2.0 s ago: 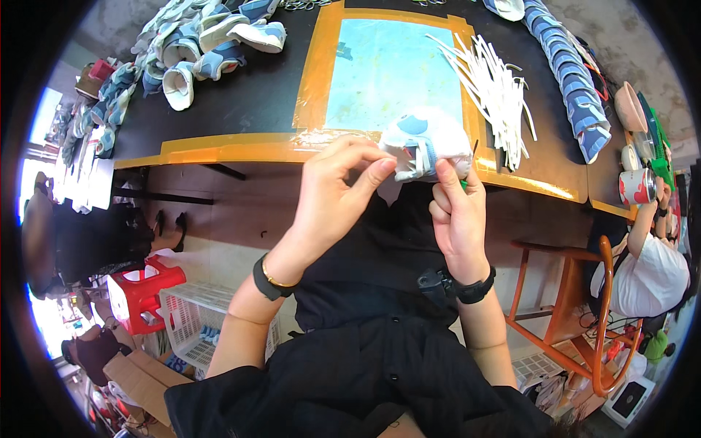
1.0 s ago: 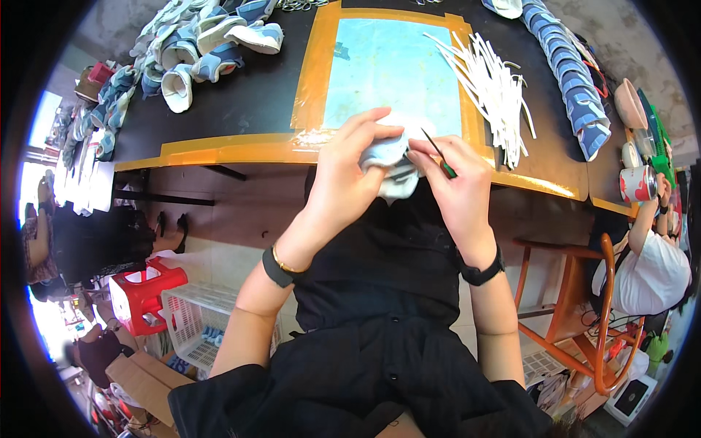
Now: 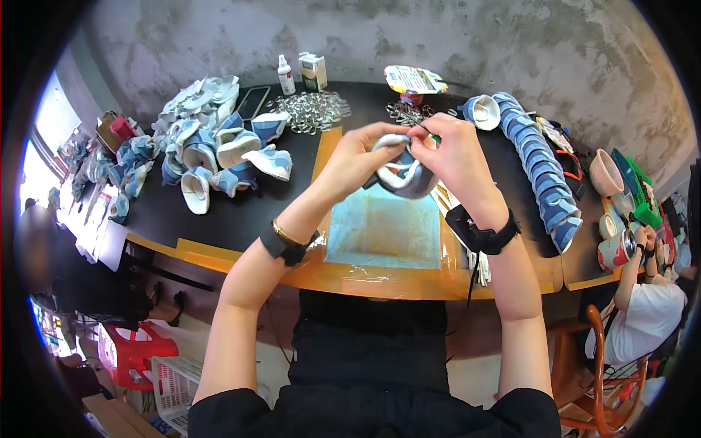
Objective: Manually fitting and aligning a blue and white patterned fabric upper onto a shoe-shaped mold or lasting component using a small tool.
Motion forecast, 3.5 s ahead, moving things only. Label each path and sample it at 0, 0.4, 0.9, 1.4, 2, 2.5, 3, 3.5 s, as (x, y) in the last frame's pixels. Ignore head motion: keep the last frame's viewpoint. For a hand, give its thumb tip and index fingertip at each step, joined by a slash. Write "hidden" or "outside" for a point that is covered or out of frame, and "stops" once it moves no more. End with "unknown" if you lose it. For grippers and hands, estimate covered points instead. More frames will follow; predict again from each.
blue and white fabric shoe upper: (403, 166) (404, 116) (423, 120) (419, 130) (422, 100) (446, 70) (430, 73) (439, 74)
small green-handled awl: (432, 134) (458, 108) (449, 107) (446, 106) (471, 100) (492, 94) (472, 97) (477, 98)
left hand: (402, 145)/(412, 132) (398, 110)/(417, 84) (412, 113)/(423, 94) (413, 108)/(430, 97) (404, 90)/(405, 73) (416, 87)/(414, 81) (410, 81)/(401, 75) (426, 81)/(408, 73)
right hand: (417, 141)/(415, 134) (435, 104)/(433, 87) (440, 108)/(442, 101) (432, 110)/(437, 97) (454, 89)/(448, 97) (461, 83)/(460, 86) (438, 90)/(437, 88) (446, 85)/(447, 88)

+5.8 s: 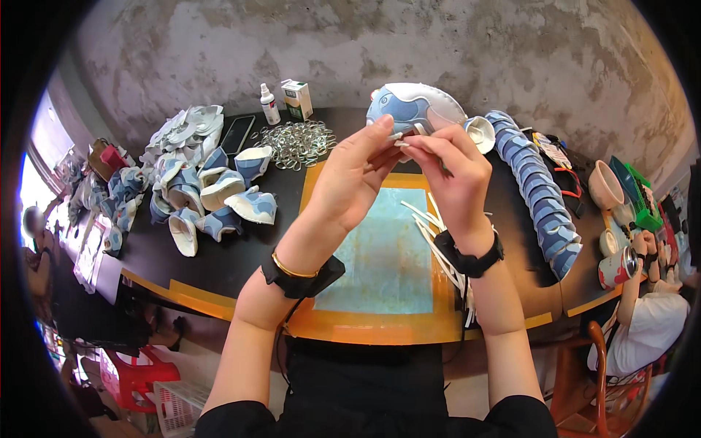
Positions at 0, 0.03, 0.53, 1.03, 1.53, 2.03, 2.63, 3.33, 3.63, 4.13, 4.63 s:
blue and white fabric shoe upper: (414, 109) (413, 110) (415, 108) (405, 102) (396, 99) (397, 103) (398, 107) (382, 110) (384, 113) (378, 99) (436, 129)
small green-handled awl: (444, 162) (445, 162) (453, 149) (447, 140) (425, 143) (423, 142) (419, 143) hidden hidden hidden (501, 136)
left hand: (378, 117)/(397, 119) (380, 118)/(399, 120) (403, 132)/(408, 122) (395, 127)/(398, 115) (396, 134)/(390, 107) unknown
right hand: (411, 150)/(411, 133) (412, 150)/(414, 134) (416, 143)/(411, 143) (423, 142)/(422, 137) (430, 155)/(431, 141) (431, 156)/(430, 144) (429, 152)/(426, 148) (406, 146)/(403, 142) (406, 146)/(403, 144) (440, 150)/(439, 145) (455, 127)/(461, 128)

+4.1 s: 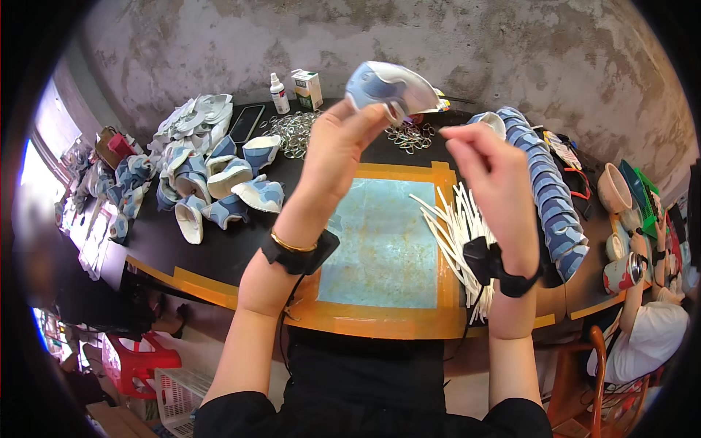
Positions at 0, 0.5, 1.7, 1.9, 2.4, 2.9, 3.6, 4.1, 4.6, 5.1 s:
blue and white fabric shoe upper: (392, 91) (450, 123) (429, 155) (431, 156) (415, 165) (415, 163) (433, 148) (434, 146) (432, 155) (406, 137)
small green-handled awl: hidden (514, 133) (462, 111) hidden hidden hidden (469, 114) (473, 126) (476, 138) (479, 151)
left hand: (380, 106)/(387, 94) (412, 136)/(418, 131) (396, 133)/(392, 137) (403, 136)/(396, 140) (388, 145)/(380, 137) (395, 136)/(398, 107) (420, 157)/(419, 159) (418, 139)/(426, 141) (392, 135)/(390, 114) (383, 143)/(401, 114)
right hand: (453, 143)/(452, 139) (468, 122)/(475, 123) (440, 122)/(418, 118) (450, 117)/(422, 119) (430, 126)/(397, 130) (432, 125)/(403, 131) (451, 115)/(429, 116) (451, 113)/(424, 111) (453, 115)/(426, 120) (437, 135)/(444, 127)

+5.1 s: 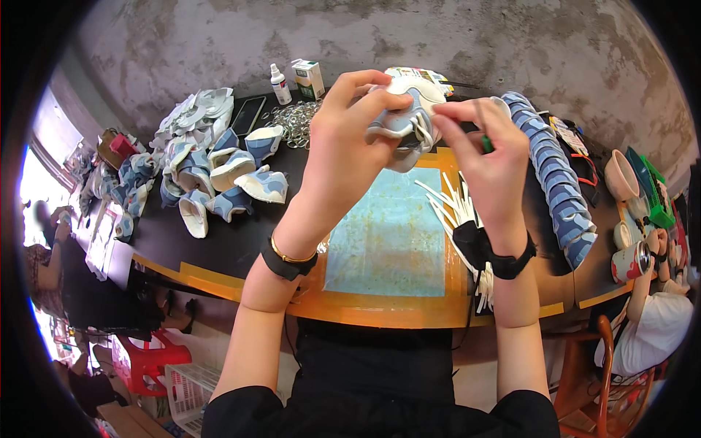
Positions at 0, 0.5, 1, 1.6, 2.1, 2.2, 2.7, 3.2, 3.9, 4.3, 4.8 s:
blue and white fabric shoe upper: (407, 120) (418, 124) (407, 145) (396, 115) (424, 99) (436, 113) (398, 261) (393, 292) (385, 292) stops
small green-handled awl: (484, 134) (464, 125) (461, 147) (489, 148) (502, 120) (505, 114) (432, 278) (409, 301) (378, 330) hidden hidden
left hand: (385, 128)/(402, 97) (422, 135)/(394, 70) (414, 113)/(429, 125) (380, 77)/(394, 79) (420, 145)/(429, 138) (425, 169)/(434, 166) (395, 280)/(393, 242) (392, 328)/(398, 321) (375, 295)/(371, 288) (375, 290)/(365, 288) (367, 295)/(365, 291)
right hand: (440, 118)/(447, 109) (442, 119)/(444, 107) (426, 134)/(430, 124) (434, 131)/(433, 120) (493, 111)/(449, 104) (463, 106)/(451, 87) (409, 277)/(416, 241) (419, 330)/(412, 316) (389, 327)/(384, 311) stops

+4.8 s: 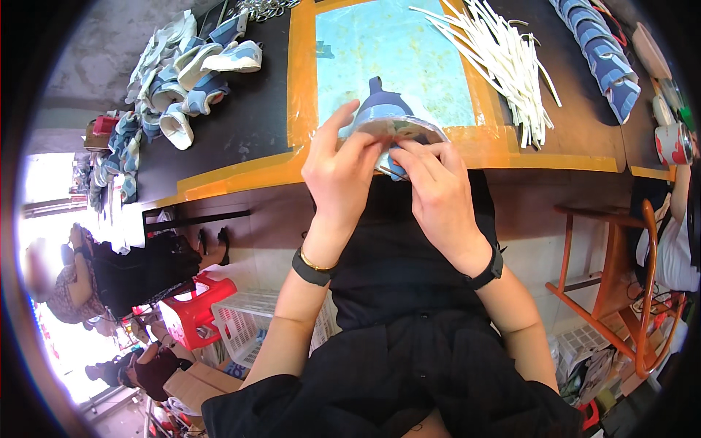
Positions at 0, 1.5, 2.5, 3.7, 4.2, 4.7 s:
right hand: (410, 177)/(400, 153) (398, 173)/(393, 156) (395, 173)/(392, 159) (405, 177)/(393, 154) stops

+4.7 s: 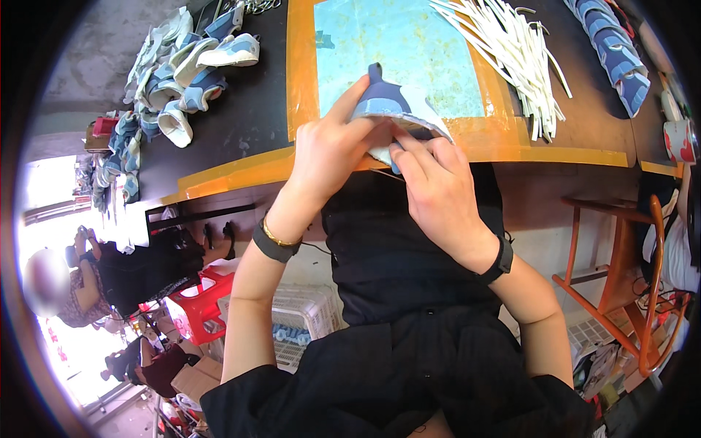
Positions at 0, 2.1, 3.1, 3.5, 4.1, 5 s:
small green-handled awl: (390, 175) hidden hidden (384, 187) (380, 188) (377, 182)
left hand: (375, 130)/(375, 119) (366, 125)/(371, 111) (367, 118)/(366, 109) (372, 140)/(363, 134) (373, 133)/(365, 126) (372, 125)/(365, 116)
right hand: (409, 170)/(397, 148) (403, 164)/(396, 151) (404, 166)/(396, 154) (411, 182)/(404, 169) (406, 181)/(399, 166) (403, 180)/(396, 164)

